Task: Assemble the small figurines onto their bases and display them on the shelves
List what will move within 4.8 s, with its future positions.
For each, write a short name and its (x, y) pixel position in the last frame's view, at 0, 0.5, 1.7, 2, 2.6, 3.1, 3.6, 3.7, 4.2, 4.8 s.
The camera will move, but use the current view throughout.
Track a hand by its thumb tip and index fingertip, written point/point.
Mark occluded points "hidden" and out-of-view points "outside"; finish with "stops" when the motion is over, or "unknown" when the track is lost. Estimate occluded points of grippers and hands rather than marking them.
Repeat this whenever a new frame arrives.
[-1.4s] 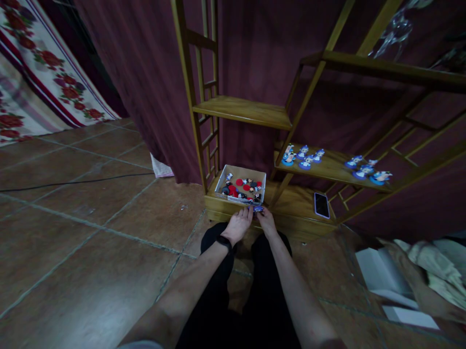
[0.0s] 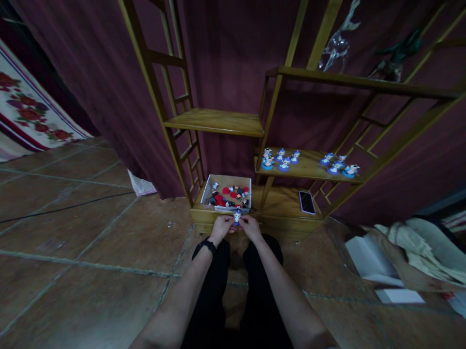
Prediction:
left hand: (237, 219)/(239, 221) (238, 220)/(236, 221) (242, 221)/(241, 215) (242, 220)/(241, 216) (242, 223)/(241, 215) (243, 225)/(241, 217) (240, 225)/(240, 213) (239, 225)/(239, 212) (235, 223)/(236, 210) (236, 222)/(237, 208)
right hand: (239, 220)/(238, 221) (240, 221)/(239, 222) (243, 216)/(243, 218) (243, 216)/(242, 218) (242, 215)/(242, 213) (246, 212)/(243, 213) (245, 212)/(243, 213) (244, 213)/(242, 214) (243, 217)/(241, 212) (243, 219)/(242, 212)

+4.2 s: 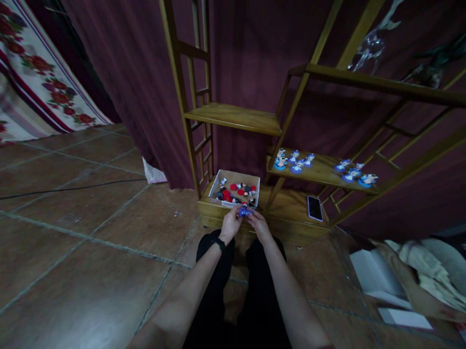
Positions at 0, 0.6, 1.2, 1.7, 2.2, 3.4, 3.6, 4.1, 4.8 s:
small duck figurine on purple base: (244, 211) (247, 211) (249, 212) (247, 211) (245, 213) (288, 205) (310, 194) (324, 174) (251, 213)
left hand: (241, 219)/(243, 207) (242, 219)/(244, 205) (242, 224)/(251, 212) (241, 223)/(250, 211) (245, 218)/(246, 213) (246, 213)/(244, 211) (246, 214)/(244, 212) (248, 215)/(245, 213) (250, 218)/(251, 216)
right hand: (250, 214)/(248, 209) (250, 217)/(249, 209) (253, 215)/(252, 211) (251, 218)/(249, 212) (248, 215)/(247, 214) (287, 205)/(288, 200) (310, 196)/(310, 189) (322, 175)/(324, 168) (251, 216)/(251, 209)

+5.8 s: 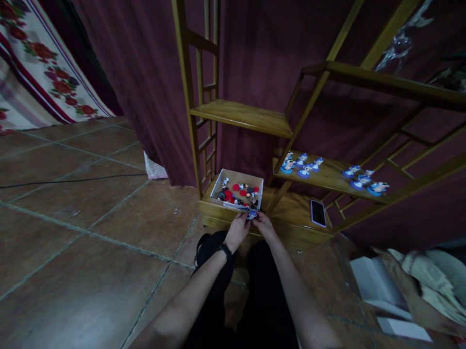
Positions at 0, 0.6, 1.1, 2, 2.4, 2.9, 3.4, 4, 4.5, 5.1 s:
small duck figurine on purple base: (251, 215) (257, 218) (259, 220) (259, 222) (254, 221) (318, 184) (322, 173) stops
right hand: (251, 221)/(252, 215) (254, 224)/(254, 217) (255, 225)/(254, 217) (259, 228)/(254, 219) (254, 224)/(254, 218) (316, 187)/(317, 183) (320, 174)/(322, 172) (317, 176)/(321, 171) (317, 178)/(320, 170) (317, 178)/(324, 168)

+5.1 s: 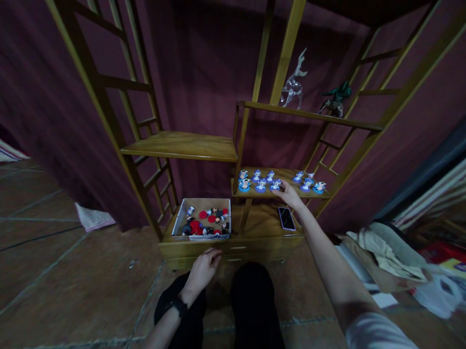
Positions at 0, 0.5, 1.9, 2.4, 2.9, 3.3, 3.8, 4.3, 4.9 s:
round red base: (195, 225) (195, 225) hidden (182, 221) (176, 221) (175, 219) (175, 218) (175, 219) (179, 216)
left hand: (220, 257)/(225, 254) (205, 232)/(208, 230) (183, 211)/(183, 211) (180, 215)/(173, 211) (174, 215)/(166, 211) (173, 215)/(167, 210) (173, 216)/(167, 210) (172, 215)/(167, 209) (176, 215)/(172, 208)
right hand: (273, 192)/(276, 181) (245, 230)/(243, 227) (205, 217)/(205, 216) (207, 213)/(205, 213) (207, 217)/(204, 215) (203, 219)/(199, 218) (200, 222)/(199, 222) (204, 221)/(204, 219) (211, 216)/(208, 216)

